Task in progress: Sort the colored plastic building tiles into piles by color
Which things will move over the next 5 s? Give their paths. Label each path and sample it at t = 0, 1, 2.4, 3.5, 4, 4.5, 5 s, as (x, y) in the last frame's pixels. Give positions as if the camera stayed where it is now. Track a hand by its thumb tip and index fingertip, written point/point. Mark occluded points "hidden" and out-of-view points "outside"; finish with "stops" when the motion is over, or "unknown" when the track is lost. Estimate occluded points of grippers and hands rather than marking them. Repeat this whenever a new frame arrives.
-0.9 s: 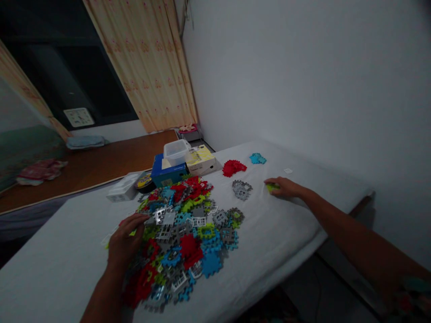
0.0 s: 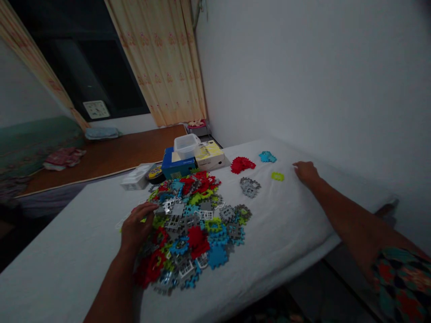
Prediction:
gray gear ring tile: (242, 213) (242, 213) (249, 183) hidden (246, 183) (246, 183) hidden
small blue tile: hidden hidden (235, 179) (228, 183) (264, 155) (263, 155) hidden

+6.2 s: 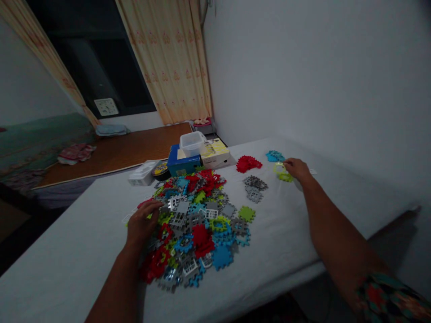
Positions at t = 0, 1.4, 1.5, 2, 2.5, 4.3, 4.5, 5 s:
small lime green tile: (280, 166) (285, 177) stops
gray square tile: (228, 211) (252, 180) (250, 179) hidden hidden hidden hidden hidden
small white frame tile: hidden (227, 206) (227, 206) (227, 206) (227, 206) (310, 164) (312, 172) (312, 172)
left hand: (159, 209)/(164, 206) (159, 210)/(164, 207) (159, 210)/(165, 207) (159, 210)/(164, 206) (159, 210)/(164, 206) (159, 209)/(164, 206) (154, 208)/(159, 204) (146, 207)/(148, 204)
right hand: (283, 165)/(280, 166) (252, 180)/(253, 175) (247, 180)/(247, 175) (226, 206)/(226, 203) (256, 174)/(254, 174) (297, 161)/(297, 160) (255, 179)/(253, 180) (223, 208)/(223, 199)

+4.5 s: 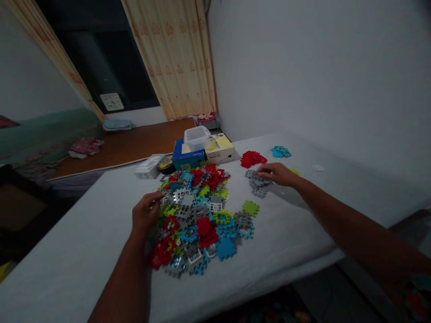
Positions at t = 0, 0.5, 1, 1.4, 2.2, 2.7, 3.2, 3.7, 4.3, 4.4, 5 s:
small white frame tile: hidden hidden (242, 182) (306, 160) (316, 167) stops
lime green solid square tile: (251, 208) (251, 208) (251, 208) (251, 208) (250, 208) (256, 199) (286, 170) (284, 171) (284, 171) (284, 171) hidden
lime green solid square tile: hidden hidden (224, 192) (224, 192) (224, 192) (224, 192) (224, 192) (224, 193) (231, 189) (241, 176) (285, 169)
left hand: (159, 201)/(164, 197) (151, 200)/(154, 197) stops
right hand: (259, 174)/(257, 175) (226, 202)/(226, 194) (241, 182)/(239, 183) (306, 159)/(306, 157) (256, 216)/(242, 207) (255, 199)/(252, 195) (286, 164)/(287, 162) (228, 197)/(226, 189) (234, 183)/(231, 183) (245, 172)/(244, 171) (288, 158)/(288, 157)

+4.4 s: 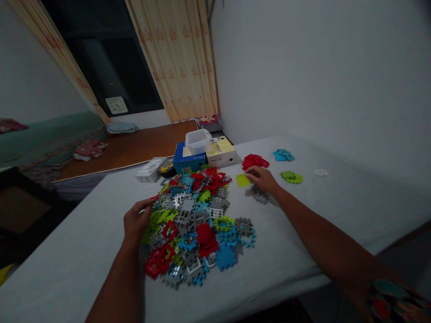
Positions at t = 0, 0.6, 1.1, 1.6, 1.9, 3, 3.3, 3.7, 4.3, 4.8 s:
lime green solid square tile: (243, 180) (288, 173) (285, 172) (285, 172) (285, 172) (285, 172) (285, 172) hidden hidden hidden
gray gear tile: hidden hidden hidden (224, 192) (254, 176) (254, 179) (254, 179) hidden hidden hidden
gray toothed tile: hidden hidden hidden hidden hidden hidden (224, 191) (258, 171) (255, 177) (260, 181)
right hand: (247, 175)/(245, 174) (292, 162)/(292, 160) (233, 197)/(221, 193) (230, 197)/(223, 192) (257, 172)/(256, 170) (229, 212)/(221, 197) (234, 197)/(220, 192) (256, 173)/(257, 166) (251, 180)/(248, 175) (228, 202)/(227, 201)

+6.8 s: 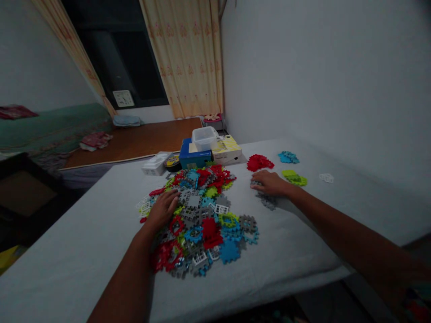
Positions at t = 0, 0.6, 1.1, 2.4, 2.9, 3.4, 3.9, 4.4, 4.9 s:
gray solid gear tile: hidden (224, 199) (263, 184) (268, 186) stops
lime green ring tile: hidden hidden hidden (228, 200) (228, 200) (228, 201) (243, 175) (286, 175) (284, 175)
left hand: (178, 199)/(181, 195) (178, 199)/(181, 195) (177, 199)/(180, 195) (178, 199)/(181, 195) (178, 199)/(181, 195) (178, 199)/(181, 195) (173, 198)/(175, 196) (154, 198)/(160, 192) (161, 205)/(157, 198)

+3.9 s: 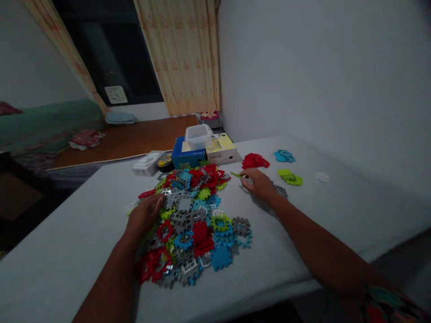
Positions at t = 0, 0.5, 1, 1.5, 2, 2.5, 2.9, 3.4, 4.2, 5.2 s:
lime green ring tile: (237, 176) (281, 175) (280, 175) (278, 175) (278, 175) (278, 175) (278, 175) (278, 175) (278, 175) hidden
gray gear ring tile: hidden hidden hidden hidden (209, 205) (242, 178) (253, 185) (251, 186) (247, 187) hidden
gray lattice tile: hidden hidden hidden hidden hidden hidden hidden (173, 196) (208, 213) (250, 187)
left hand: (163, 201)/(166, 198) (143, 201)/(151, 194) (151, 208)/(148, 200) (153, 198)/(154, 202) (179, 204)/(183, 201) (165, 199)/(170, 195) (147, 195)/(150, 192) (166, 202)/(169, 193) (197, 219)/(203, 212) (170, 209)/(171, 199)
right hand: (243, 180)/(240, 178) (282, 172)/(284, 170) (265, 172)/(264, 169) (246, 181)/(242, 178) (214, 212)/(208, 200) (243, 177)/(241, 172) (257, 176)/(257, 172) (243, 184)/(238, 182) (214, 221)/(208, 211) (256, 173)/(255, 172)

